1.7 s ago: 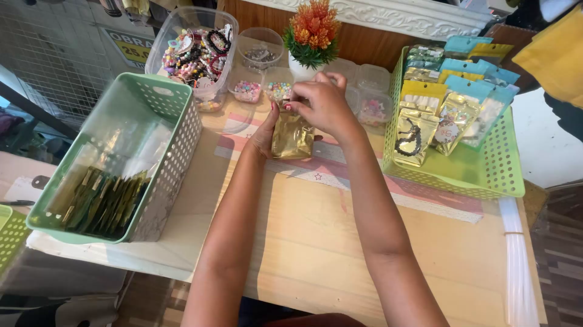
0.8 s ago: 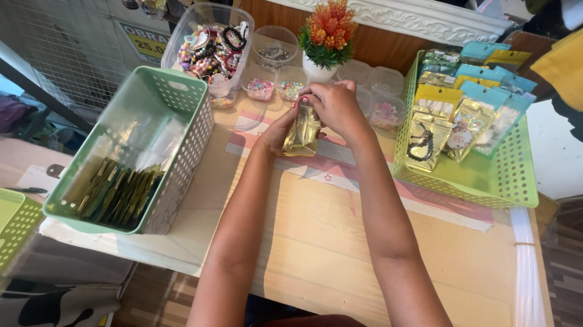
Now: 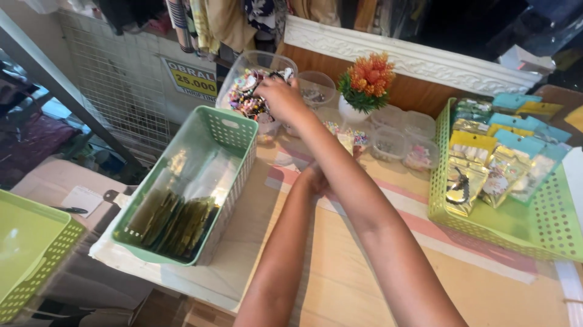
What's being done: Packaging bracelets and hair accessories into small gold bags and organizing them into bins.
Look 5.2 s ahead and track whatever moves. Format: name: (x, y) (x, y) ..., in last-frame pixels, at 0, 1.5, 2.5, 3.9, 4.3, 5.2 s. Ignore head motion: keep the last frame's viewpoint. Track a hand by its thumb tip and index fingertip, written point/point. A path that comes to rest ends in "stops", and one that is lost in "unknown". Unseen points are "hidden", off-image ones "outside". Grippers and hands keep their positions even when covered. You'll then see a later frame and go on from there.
gold bag with clear front: (345, 143) (340, 162) (329, 154) (325, 142) stops
pastel bead bracelet with round tag: hidden (282, 82) (337, 145) (341, 146) (344, 145) (336, 147)
left hand: (337, 146)/(355, 151) (325, 139)/(346, 141) (333, 144)/(332, 136) (328, 136)/(326, 128) stops
right hand: (272, 100)/(256, 94) (303, 50)/(295, 51) (341, 135)/(335, 125) (364, 122)/(359, 107) (365, 120)/(352, 112) (358, 124)/(378, 103)

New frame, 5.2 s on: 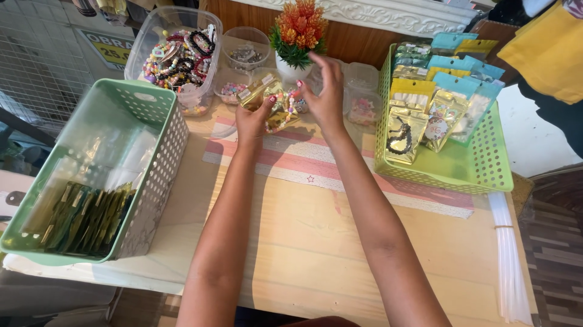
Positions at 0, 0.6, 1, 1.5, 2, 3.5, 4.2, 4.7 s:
gold bag with clear front: (271, 104) (281, 98) (284, 103) (283, 100) (288, 115) (284, 111) (269, 93) (271, 94)
pastel bead bracelet with round tag: (283, 109) (283, 98) (285, 106) (288, 102) (295, 96) (286, 109) (281, 91) (287, 88)
left hand: (272, 98)/(268, 92) (274, 92)/(257, 76) (278, 94)/(263, 66) (278, 95)/(276, 94) (289, 103)/(290, 101) (279, 95)/(281, 97) (254, 84)/(261, 91) (258, 86)/(260, 95)
right hand: (298, 80)/(316, 53) (295, 77)/(303, 75) (286, 96)/(287, 85) (292, 91)/(292, 81) (297, 81)/(297, 79) (287, 99)/(285, 85) (301, 84)/(304, 84) (317, 73)/(316, 71)

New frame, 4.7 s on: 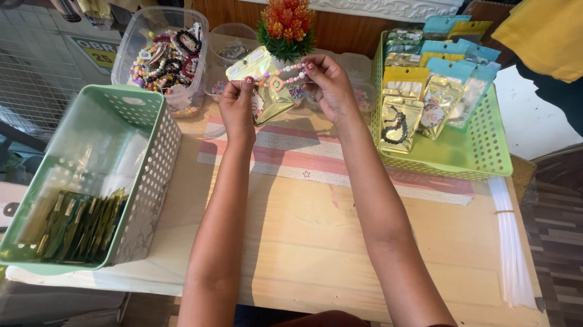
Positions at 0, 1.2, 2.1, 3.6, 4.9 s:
gold bag with clear front: (262, 87) (293, 113) (290, 114) (308, 120) (299, 137)
pastel bead bracelet with round tag: (278, 79) (293, 84) (316, 77) (319, 82) (307, 129)
left hand: (247, 79)/(251, 88) (293, 98)/(289, 97) (287, 102)/(279, 83) (316, 145)/(327, 106) (276, 109)/(316, 116)
right hand: (309, 62)/(307, 59) (297, 69)/(296, 66) (316, 72)/(309, 53) (331, 57)/(331, 41) (307, 111)/(298, 97)

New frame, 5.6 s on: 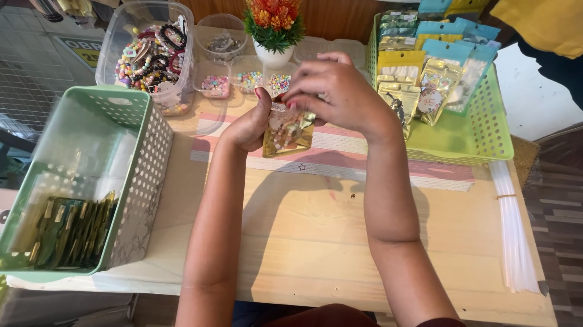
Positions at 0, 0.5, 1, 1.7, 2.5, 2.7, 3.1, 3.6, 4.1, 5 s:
gold bag with clear front: (288, 130) (286, 127) (291, 106) (284, 85) (270, 83) (269, 84) (268, 86) (266, 88) (265, 83) (272, 85)
pastel bead bracelet with round tag: (288, 130) (286, 133) (289, 113) (284, 94) (269, 91) (269, 92) (268, 93) (267, 93) (267, 87) hidden
left hand: (258, 86)/(303, 100) (258, 80)/(303, 94) (296, 98)/(295, 77) (273, 73)/(272, 66) (260, 63)/(257, 63) (263, 67)/(257, 60) (261, 68)/(253, 61) (264, 70)/(247, 61) (240, 61)/(242, 63) (260, 68)/(261, 64)
right hand: (292, 101)/(291, 94) (297, 119)/(286, 104) (300, 91)/(294, 76) (279, 65)/(282, 33) (273, 66)/(276, 45) (272, 66)/(278, 45) (278, 63)/(285, 47) (274, 67)/(281, 49) (286, 59)/(293, 51) (273, 68)/(286, 54)

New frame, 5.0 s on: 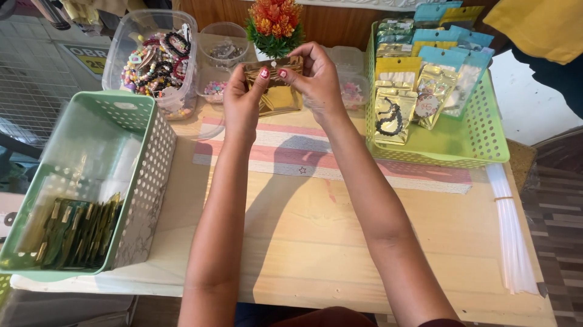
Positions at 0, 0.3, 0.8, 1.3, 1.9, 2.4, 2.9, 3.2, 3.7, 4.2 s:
gold bag with clear front: (276, 88) (272, 86) (266, 108) (284, 95) (276, 69) (305, 82) (425, 104) (405, 110) (400, 104) (396, 100)
pastel bead bracelet with round tag: hidden hidden hidden (286, 100) (278, 74) (302, 87) (421, 107) (402, 114) (397, 109) (395, 103)
left hand: (265, 72)/(265, 68) (258, 68)/(258, 64) (255, 75)/(261, 76) (281, 83)/(280, 75) (282, 85)/(266, 59) (296, 101)/(285, 85) (372, 143)/(373, 114) (418, 155)/(408, 145) (418, 167)/(397, 135) (396, 140)/(388, 136)
right hand: (278, 72)/(290, 58) (286, 65)/(289, 55) (277, 72)/(272, 52) (285, 71)/(285, 64) (282, 77)/(286, 68) (312, 69)/(315, 35) (426, 105)/(426, 82) (403, 110)/(410, 90) (407, 138)/(388, 135) (408, 129)/(386, 128)

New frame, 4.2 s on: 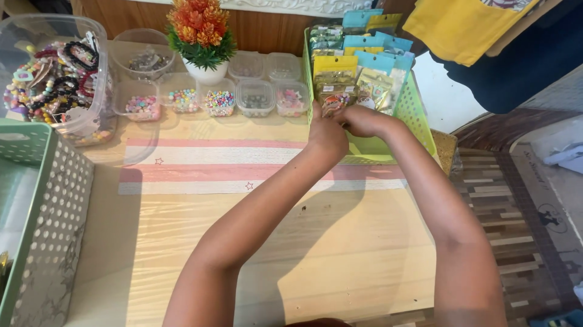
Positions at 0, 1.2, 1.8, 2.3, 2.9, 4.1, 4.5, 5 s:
gold bag with clear front: hidden hidden hidden hidden hidden (191, 128) (189, 127) (202, 143)
left hand: (339, 140)/(331, 136) (335, 139)/(331, 135) (338, 136)/(337, 111) (150, 207)/(123, 178) (39, 287)/(22, 258) (189, 112)/(156, 84) (188, 114)/(153, 91) (201, 126)/(175, 87)
right hand: (348, 128)/(329, 129) (354, 149)/(341, 131) (351, 136)/(341, 119) (210, 175)/(201, 173) (190, 173)/(183, 171) (201, 122)/(203, 116) (200, 123)/(200, 96) (201, 125)/(206, 118)

